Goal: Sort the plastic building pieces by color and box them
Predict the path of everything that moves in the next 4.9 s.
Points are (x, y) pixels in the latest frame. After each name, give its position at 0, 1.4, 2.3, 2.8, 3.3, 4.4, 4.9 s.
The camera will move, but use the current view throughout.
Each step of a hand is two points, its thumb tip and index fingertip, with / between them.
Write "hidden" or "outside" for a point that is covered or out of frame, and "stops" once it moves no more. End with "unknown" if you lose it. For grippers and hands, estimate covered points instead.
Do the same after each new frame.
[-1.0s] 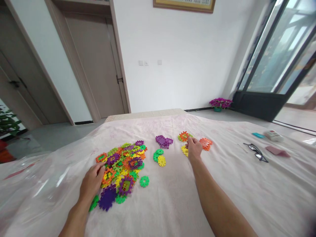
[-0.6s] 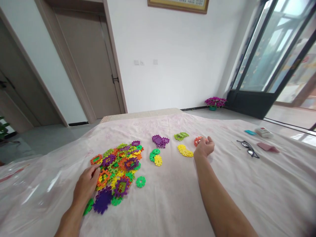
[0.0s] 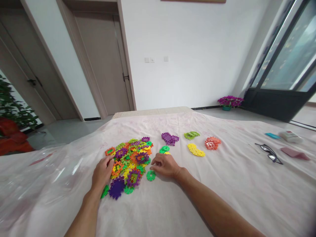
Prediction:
yellow round gear piece: (167, 153) (170, 156) (173, 153) (179, 149) (193, 149) hidden hidden
right hand: (153, 168)/(152, 166) (168, 157)/(170, 155) (173, 149)/(173, 151) (180, 145)/(179, 146) (197, 143)/(195, 140) (164, 157)/(163, 150) (165, 156)/(162, 150)

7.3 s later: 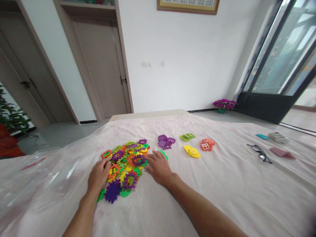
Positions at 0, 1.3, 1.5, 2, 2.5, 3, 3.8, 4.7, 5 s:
green round gear piece: (145, 163) (159, 158) (159, 157) (159, 157) (158, 157) (159, 158) (161, 157) hidden hidden
dark purple square frame piece: (139, 160) (139, 160) (139, 160) (139, 160) (139, 160) (139, 160) (139, 163) (148, 158) (148, 166)
right hand: (145, 167)/(145, 160) (157, 158)/(155, 156) (158, 158)/(155, 157) (159, 159)/(155, 158) (158, 159)/(155, 157) (160, 159)/(156, 156) (141, 170)/(140, 165) (155, 157)/(153, 160) (153, 160)/(151, 161)

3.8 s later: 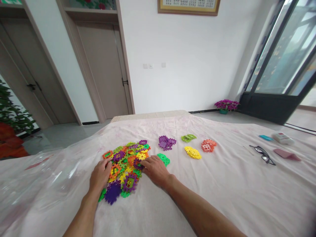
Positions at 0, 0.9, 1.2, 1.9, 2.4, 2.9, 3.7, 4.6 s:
dark purple square frame piece: (139, 164) (148, 159) (148, 167) (158, 151) (163, 145) (164, 138) (164, 138) hidden
purple square frame piece: hidden (149, 168) (148, 169) (158, 151) (163, 145) (165, 139) hidden hidden
orange square frame piece: hidden (136, 163) (136, 163) (136, 163) (136, 163) (136, 163) (136, 163) (189, 138)
right hand: (141, 171)/(140, 166) (155, 158)/(153, 161) (153, 160)/(151, 162) (159, 150)/(160, 148) (162, 151)/(159, 152) (166, 145)/(163, 144) (141, 171)/(136, 166) (194, 139)/(193, 137)

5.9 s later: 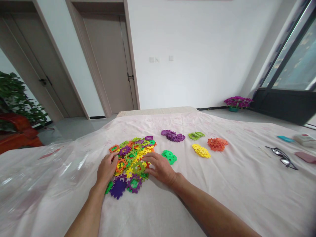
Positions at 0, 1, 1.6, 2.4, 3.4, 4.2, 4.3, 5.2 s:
lime green square frame piece: (140, 167) (139, 170) (139, 170) (142, 168) (191, 135) stops
green round gear piece: (144, 174) (144, 174) (144, 174) (144, 174) (144, 174) (148, 168) (148, 168) (167, 153)
right hand: (143, 172)/(141, 161) (201, 138)/(201, 134) (140, 182)/(137, 165) (145, 171)/(142, 169) (192, 137)/(195, 133) (150, 170)/(144, 164) (150, 171)/(145, 166) (165, 151)/(162, 150)

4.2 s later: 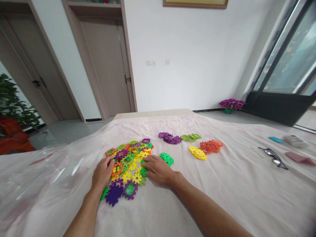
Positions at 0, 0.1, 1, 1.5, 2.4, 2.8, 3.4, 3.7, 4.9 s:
green round gear piece: (144, 172) (144, 172) (164, 156) (167, 157) hidden hidden hidden hidden hidden
green round gear piece: (143, 163) (143, 163) (143, 163) (143, 163) (158, 152) (162, 158) (162, 158) hidden hidden
lime green square frame piece: (142, 180) (142, 180) (142, 180) (142, 180) (142, 180) (142, 180) (140, 166) (151, 153) (190, 137)
right hand: (147, 173)/(140, 168) (146, 175)/(141, 169) (162, 154)/(159, 153) (146, 170)/(147, 169) (159, 152)/(156, 148) (152, 159)/(151, 155) (143, 169)/(139, 160) (152, 158)/(152, 146) (136, 189)/(133, 172)

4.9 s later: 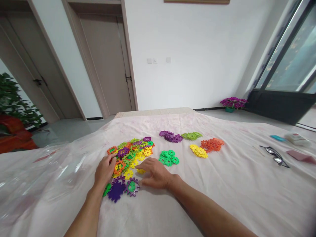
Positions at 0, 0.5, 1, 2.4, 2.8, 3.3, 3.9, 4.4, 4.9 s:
purple square frame piece: (132, 187) (133, 188) (164, 142) (166, 143) (166, 143) (166, 143) (166, 143) (166, 143) (164, 135)
yellow round gear piece: (146, 166) (146, 166) (146, 166) (162, 154) (192, 149) stops
yellow round gear piece: (141, 170) (141, 170) (141, 170) (141, 170) (141, 170) (143, 170) (152, 157) (163, 162) (163, 162)
left hand: (115, 158)/(117, 155) (115, 157)/(116, 155) (115, 157)/(117, 155) (115, 157)/(116, 155) (115, 158)/(117, 155) (115, 157)/(117, 155) (114, 158)/(116, 155) (152, 144)/(152, 138) (152, 152)/(152, 146)
right hand: (138, 186)/(135, 169) (134, 198)/(130, 181) (163, 145)/(165, 138) (160, 149)/(159, 151) (192, 137)/(191, 139) (142, 174)/(144, 167) (155, 155)/(154, 159) (171, 145)/(171, 151) (166, 139)/(165, 143)

